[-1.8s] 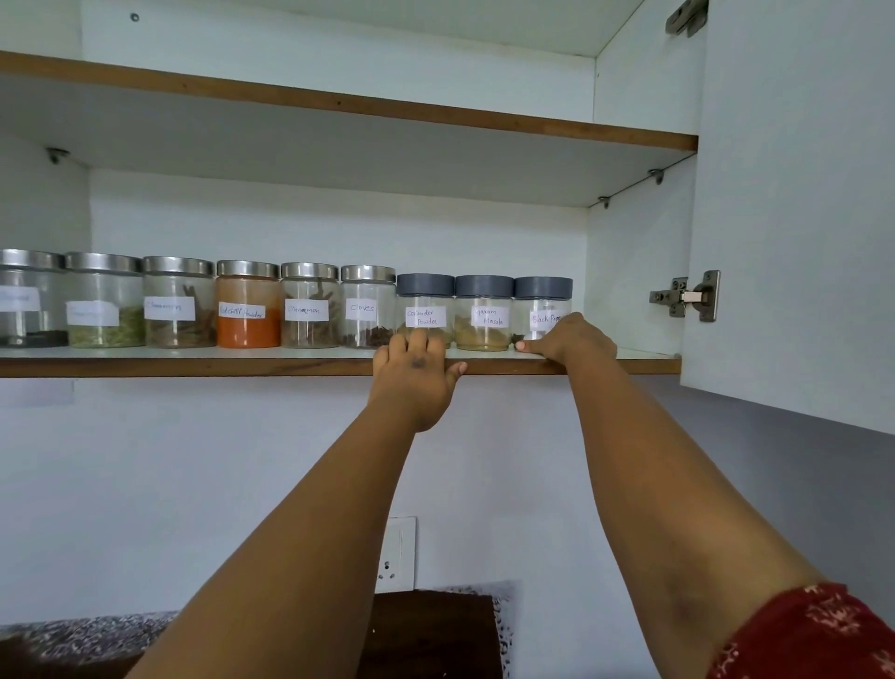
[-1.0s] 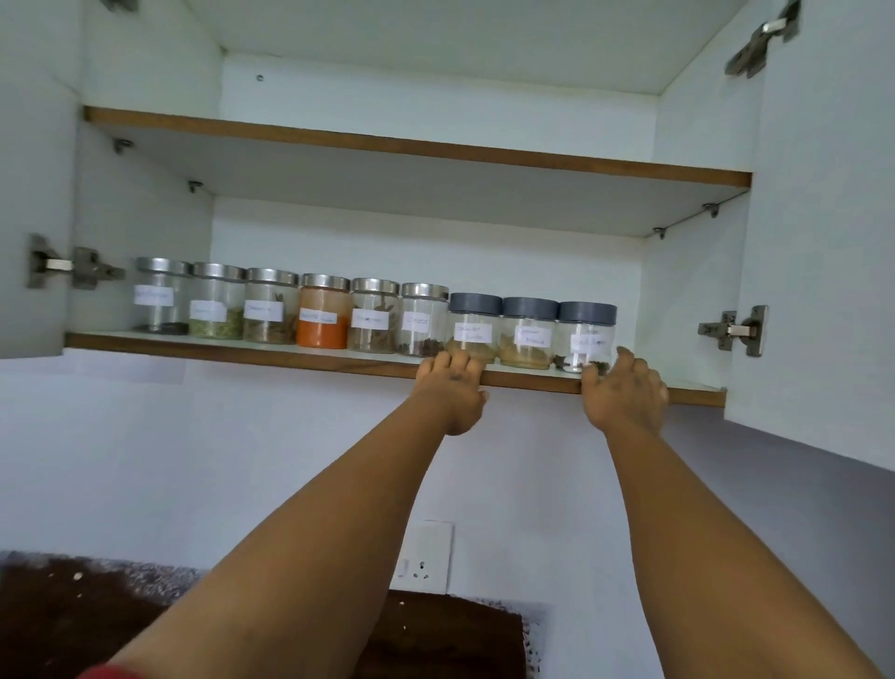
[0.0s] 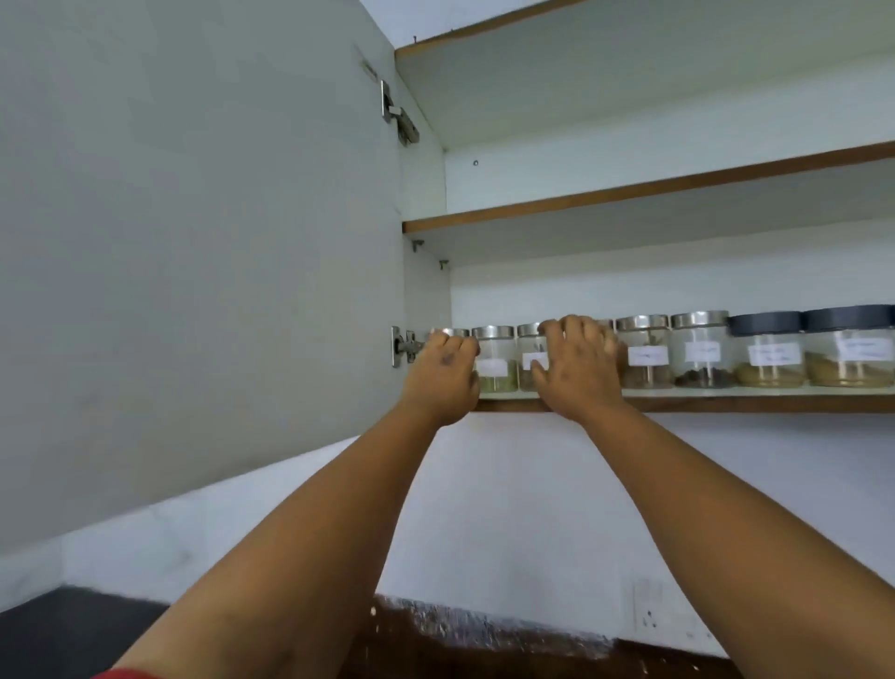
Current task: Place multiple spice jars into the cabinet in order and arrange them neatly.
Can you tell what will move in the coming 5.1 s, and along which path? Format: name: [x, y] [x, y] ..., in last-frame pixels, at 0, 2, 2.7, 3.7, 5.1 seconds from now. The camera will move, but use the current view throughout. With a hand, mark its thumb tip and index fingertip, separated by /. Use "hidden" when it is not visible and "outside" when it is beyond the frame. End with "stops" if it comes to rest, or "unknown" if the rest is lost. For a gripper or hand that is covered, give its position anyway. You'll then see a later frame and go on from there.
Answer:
steel-lidded jar of black pepper: [453, 340] [468, 363] stops
left hand: [472, 370]/[470, 351] [446, 336]/[456, 332] [526, 308]/[524, 299] [535, 330]/[548, 329] [598, 309]/[621, 276]
right hand: [536, 364]/[547, 336] [508, 328]/[510, 326] [576, 301]/[581, 297] [587, 330]/[581, 325] [682, 294]/[656, 267]

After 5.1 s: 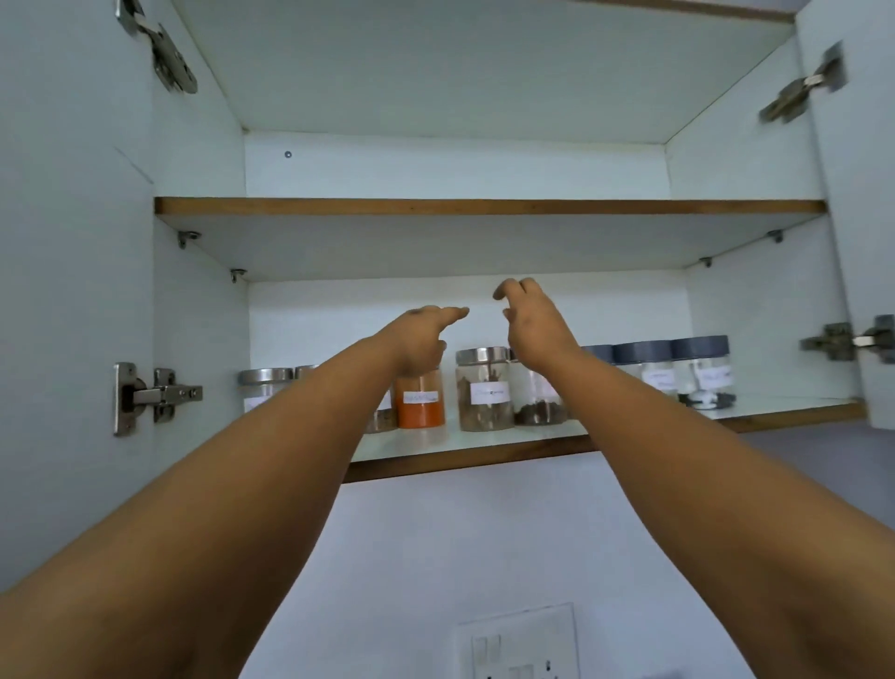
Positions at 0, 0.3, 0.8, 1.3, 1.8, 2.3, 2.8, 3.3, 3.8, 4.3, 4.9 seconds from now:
steel-lidded jar of cloves: [538, 396] [538, 396] [540, 385] [527, 384] [511, 386] [521, 383] stops
grey-lidded jar of coriander powder: [598, 356] [598, 356] [598, 356] [598, 356] [598, 356] [598, 356] [598, 356] [598, 356] [587, 382] [570, 383] [570, 383]
grey-lidded jar of garam masala: [647, 370] [647, 370] [647, 370] [647, 370] [647, 370] [647, 370] [647, 370] [650, 378] [629, 379] [612, 380] [617, 378]
left hand: [439, 337]/[463, 300] [485, 325]/[500, 290] [493, 350]/[490, 338] [462, 358]/[476, 349] [457, 366]/[469, 352] [452, 370]/[479, 322] [546, 337]/[546, 279] [607, 353]/[602, 325] [579, 349]/[576, 346] [563, 354]/[563, 350] [609, 344]/[592, 343]
right hand: [523, 323]/[497, 293] [563, 323]/[545, 307] [552, 343]/[526, 342] [535, 344]/[532, 350] [517, 348]/[505, 346] [528, 338]/[488, 307] [630, 295]/[592, 287] [657, 340]/[642, 339] [636, 348]/[621, 345] [603, 352]/[606, 348] [672, 290]/[653, 284]

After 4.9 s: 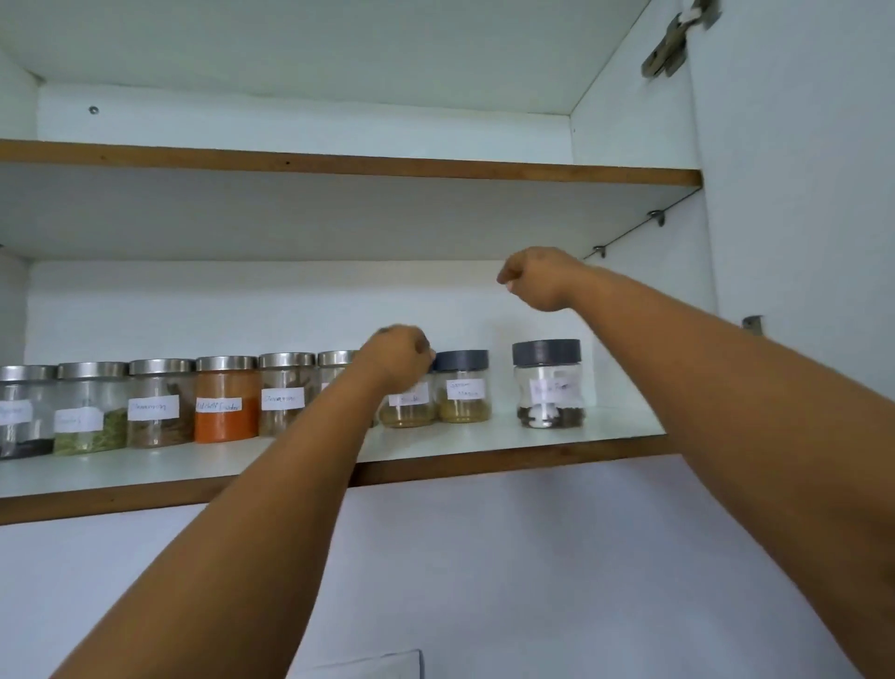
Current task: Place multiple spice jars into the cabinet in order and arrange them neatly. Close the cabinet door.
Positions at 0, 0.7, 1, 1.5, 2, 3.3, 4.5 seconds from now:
grey-lidded jar of black pepper: [548, 384] [537, 383] [508, 384] [508, 385] stops
left hand: [434, 345]/[426, 343] [493, 423]/[480, 460] [493, 423]/[480, 456] [494, 424]/[481, 456] [494, 424]/[481, 455] [453, 553]/[414, 496] unknown
right hand: [513, 279]/[500, 272] [556, 353]/[541, 346] [519, 353]/[522, 346] [520, 353]/[518, 349] [531, 351]/[527, 349] [503, 504]/[506, 455] unknown

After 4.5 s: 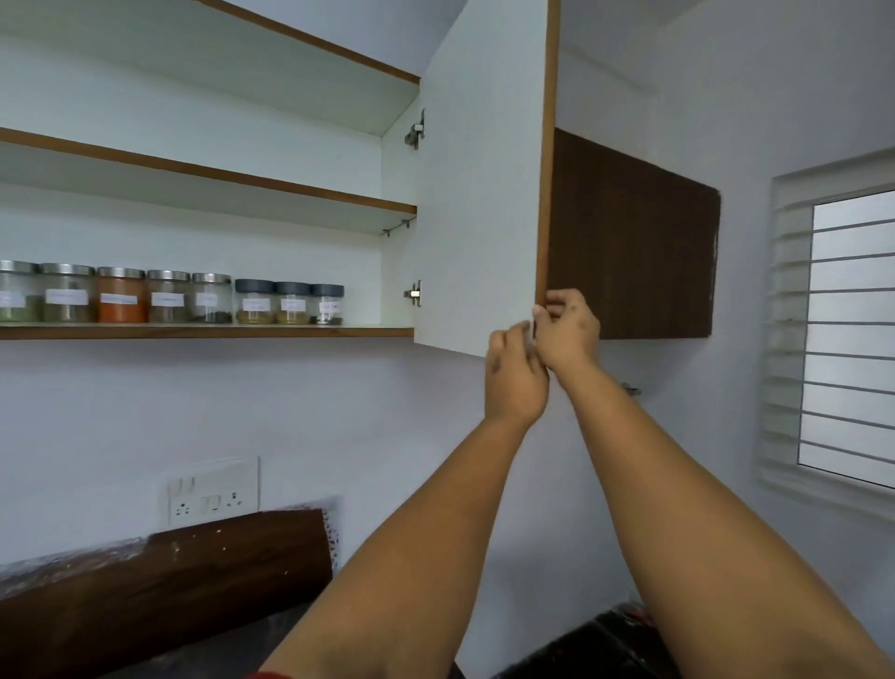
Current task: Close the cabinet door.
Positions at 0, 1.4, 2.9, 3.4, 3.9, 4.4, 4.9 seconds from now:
wood-grain cabinet door with white inside: [482, 175] [300, 217] [270, 184] stops
left hand: [536, 340]/[533, 323] [192, 332]/[208, 332] outside unknown
right hand: [541, 306]/[548, 296] [200, 302]/[223, 264] outside outside outside [79, 269]/[128, 228] [196, 308]/[218, 273]

